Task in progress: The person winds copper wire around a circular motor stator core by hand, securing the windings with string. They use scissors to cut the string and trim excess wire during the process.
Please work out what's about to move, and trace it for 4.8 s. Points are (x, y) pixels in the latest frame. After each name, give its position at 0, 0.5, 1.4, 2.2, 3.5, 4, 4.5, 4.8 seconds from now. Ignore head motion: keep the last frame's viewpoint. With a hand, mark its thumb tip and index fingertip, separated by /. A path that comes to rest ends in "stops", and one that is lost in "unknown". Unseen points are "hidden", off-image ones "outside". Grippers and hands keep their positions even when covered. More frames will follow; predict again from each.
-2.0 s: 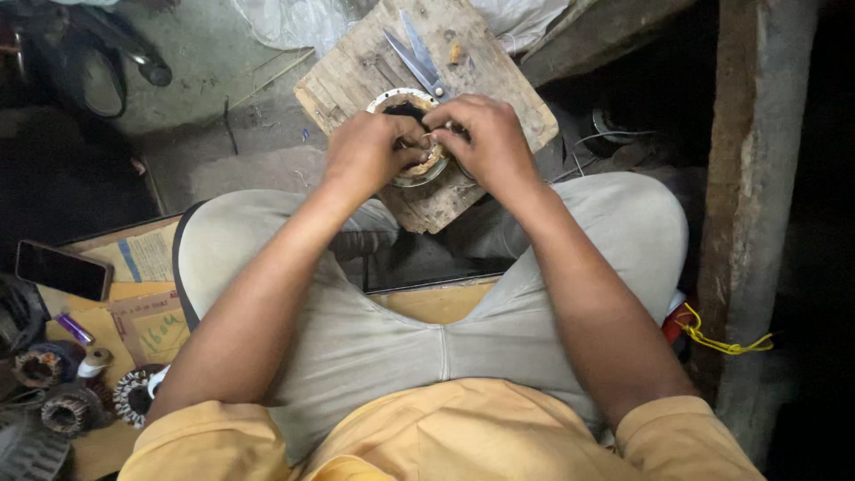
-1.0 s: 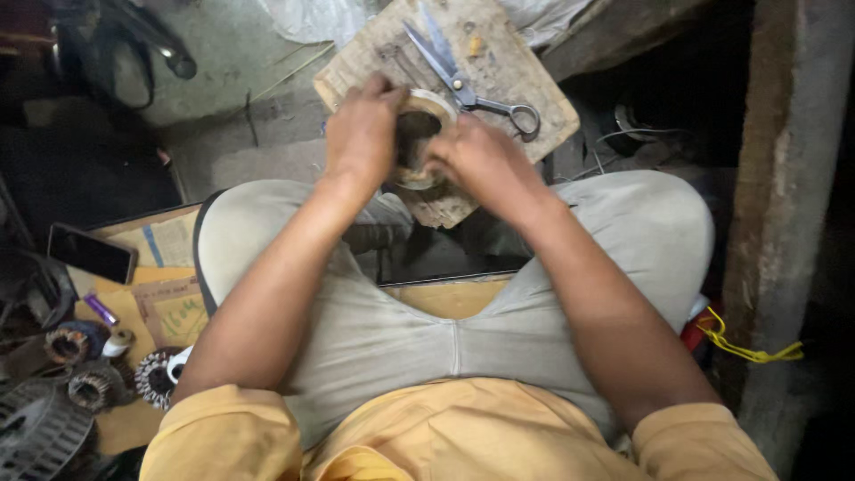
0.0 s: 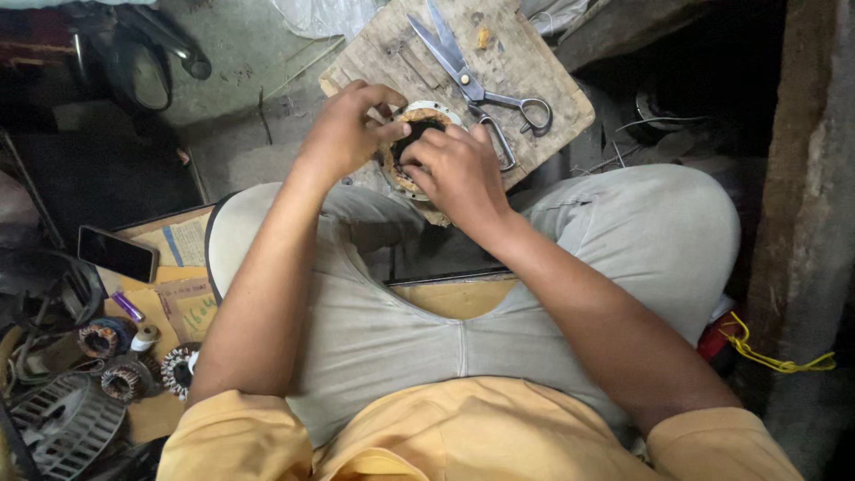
left hand: (407, 129)/(401, 103) (415, 122)/(405, 102) (390, 168)/(383, 138) (390, 175)/(385, 164) (366, 159)/(375, 157) (379, 142)/(390, 136) (435, 245)/(457, 232) (462, 245)/(469, 225)
right hand: (407, 171)/(410, 162) (406, 159)/(410, 155) (412, 161)/(398, 150) (417, 165)/(416, 150) (416, 163)/(414, 141) (416, 163)/(416, 148) (413, 168)/(422, 162) (410, 164)/(413, 156)

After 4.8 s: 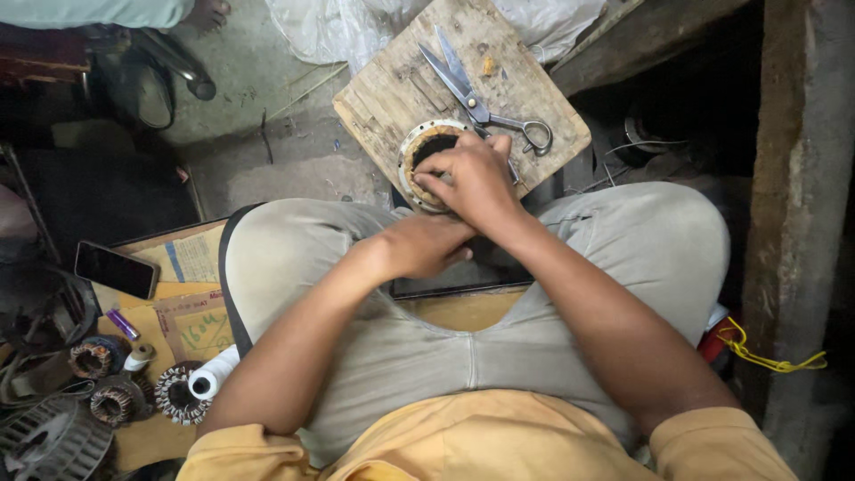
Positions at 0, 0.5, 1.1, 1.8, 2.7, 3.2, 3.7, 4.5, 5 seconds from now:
left hand: (468, 259)/(474, 240) (381, 161)/(376, 145) (394, 171)/(392, 152) (394, 166)/(396, 154) (388, 163)/(394, 153) (391, 164)/(394, 155) (388, 162)/(394, 153) (390, 166)/(392, 154) (391, 168)/(393, 153)

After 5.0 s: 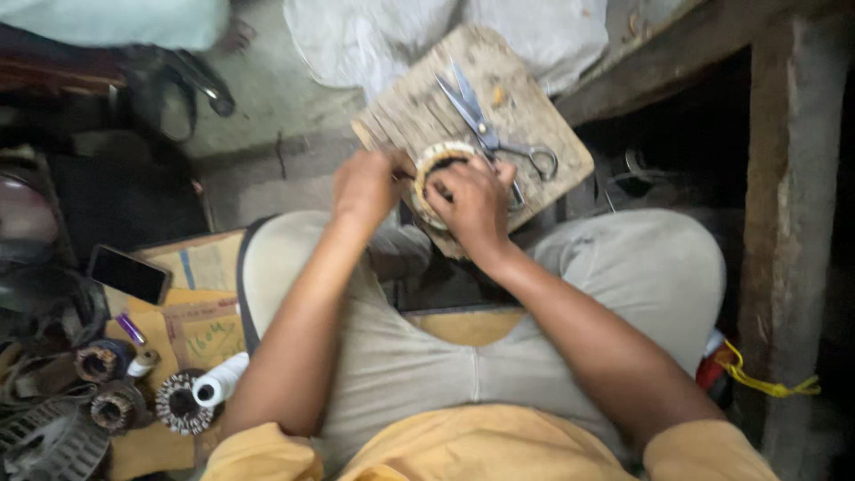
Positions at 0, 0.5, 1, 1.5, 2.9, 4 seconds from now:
round motor stator with copper windings: (449, 182) (445, 184) (440, 190) (435, 193) (451, 190) (448, 184)
left hand: (407, 184)/(409, 170) (407, 183)/(411, 170) (401, 178)/(408, 172) (400, 182)/(405, 179) (411, 179)/(410, 169) (422, 195)/(405, 166)
right hand: (428, 189)/(435, 190) (425, 187)/(432, 185) (422, 196)/(425, 189) (418, 195)/(423, 192) (438, 207)/(438, 192) (465, 186)/(448, 179)

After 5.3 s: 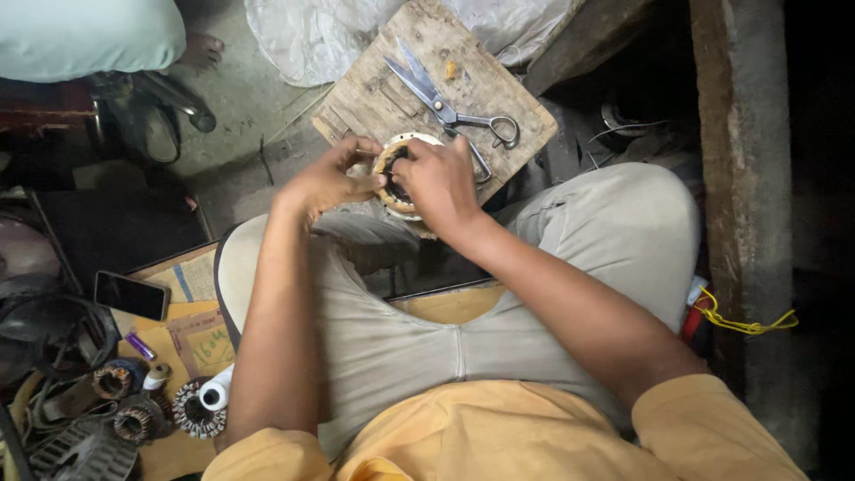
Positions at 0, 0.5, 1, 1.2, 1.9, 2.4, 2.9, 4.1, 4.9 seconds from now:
left hand: (382, 182)/(380, 155) (372, 180)/(379, 158) (376, 184)/(380, 160) (377, 184)/(380, 161) (402, 190)/(383, 159) (397, 213)/(362, 156) (392, 212)/(369, 165) (373, 176)/(377, 164) (369, 178)/(370, 166)
right hand: (396, 176)/(399, 178) (393, 178)/(393, 170) (392, 178)/(391, 171) (393, 178)/(392, 173) (402, 181)/(403, 170) (412, 185)/(411, 175) (391, 193)/(392, 181) (393, 186)/(399, 183) (398, 187)/(393, 174)

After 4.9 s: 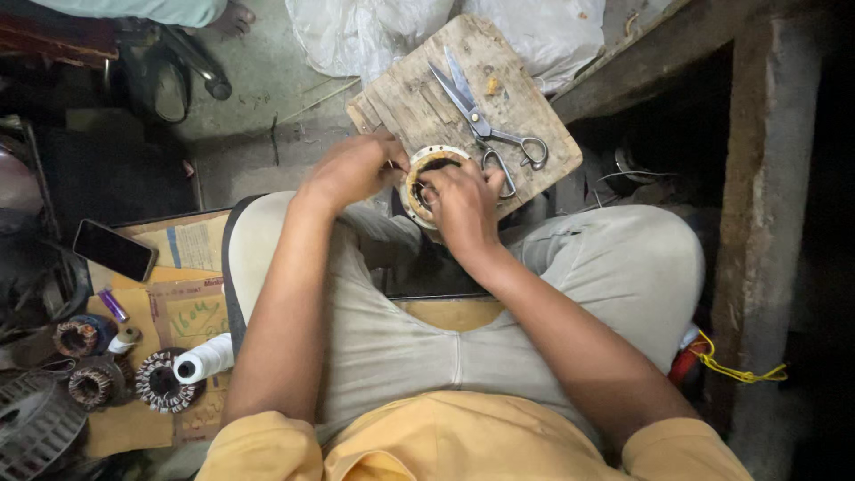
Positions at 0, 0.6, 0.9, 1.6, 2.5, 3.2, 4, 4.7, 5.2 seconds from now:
round motor stator with copper windings: (438, 184) (440, 181) (441, 182) (438, 182) (436, 187) (444, 190) (442, 196) (443, 193) (450, 198)
large steel scissors: (478, 123) (478, 123) (478, 123) (478, 123) (478, 123) (478, 123) (544, 145) (525, 316) (498, 305)
left hand: (397, 178)/(401, 167) (400, 178)/(404, 168) (403, 178)/(404, 165) (395, 175)/(401, 165) (405, 178)/(406, 163) (428, 198)/(400, 193) (436, 203)/(417, 157) (447, 239)/(419, 155) (452, 238)/(428, 180)
right hand: (425, 192)/(423, 178) (418, 190)/(420, 186) (423, 191)/(425, 183) (419, 198)/(420, 180) (418, 196)/(421, 185) (494, 146)/(497, 118) (532, 163)/(539, 164) (510, 313)/(503, 307) (501, 299)/(488, 288)

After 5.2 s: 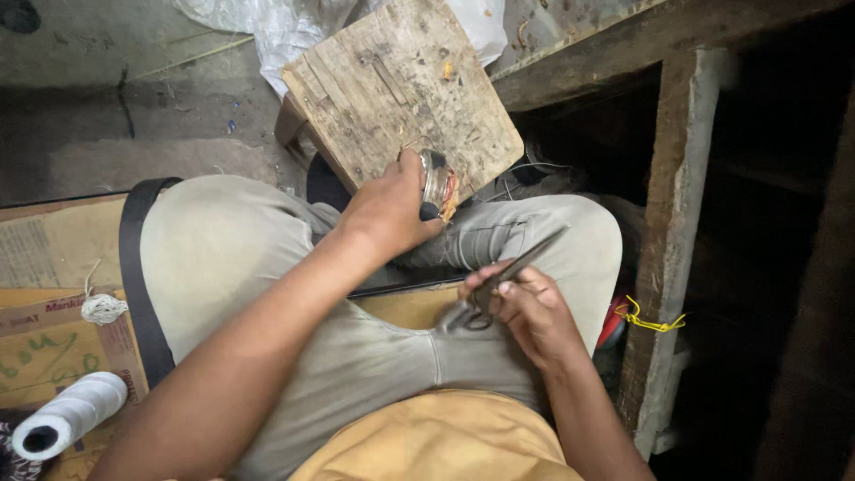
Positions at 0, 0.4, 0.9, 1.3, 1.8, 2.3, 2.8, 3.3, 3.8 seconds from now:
large steel scissors: (489, 290) (494, 312) (498, 307) (489, 291) (481, 291) (491, 293) (478, 293) (500, 281) (560, 253)
right hand: (502, 284)/(483, 274) (535, 271)/(506, 282) (491, 258)/(488, 257) (479, 239)/(454, 245) (474, 239)/(453, 245) (479, 239)/(457, 250) (473, 241)/(454, 248) (495, 230)/(475, 238) (539, 263)/(508, 197)

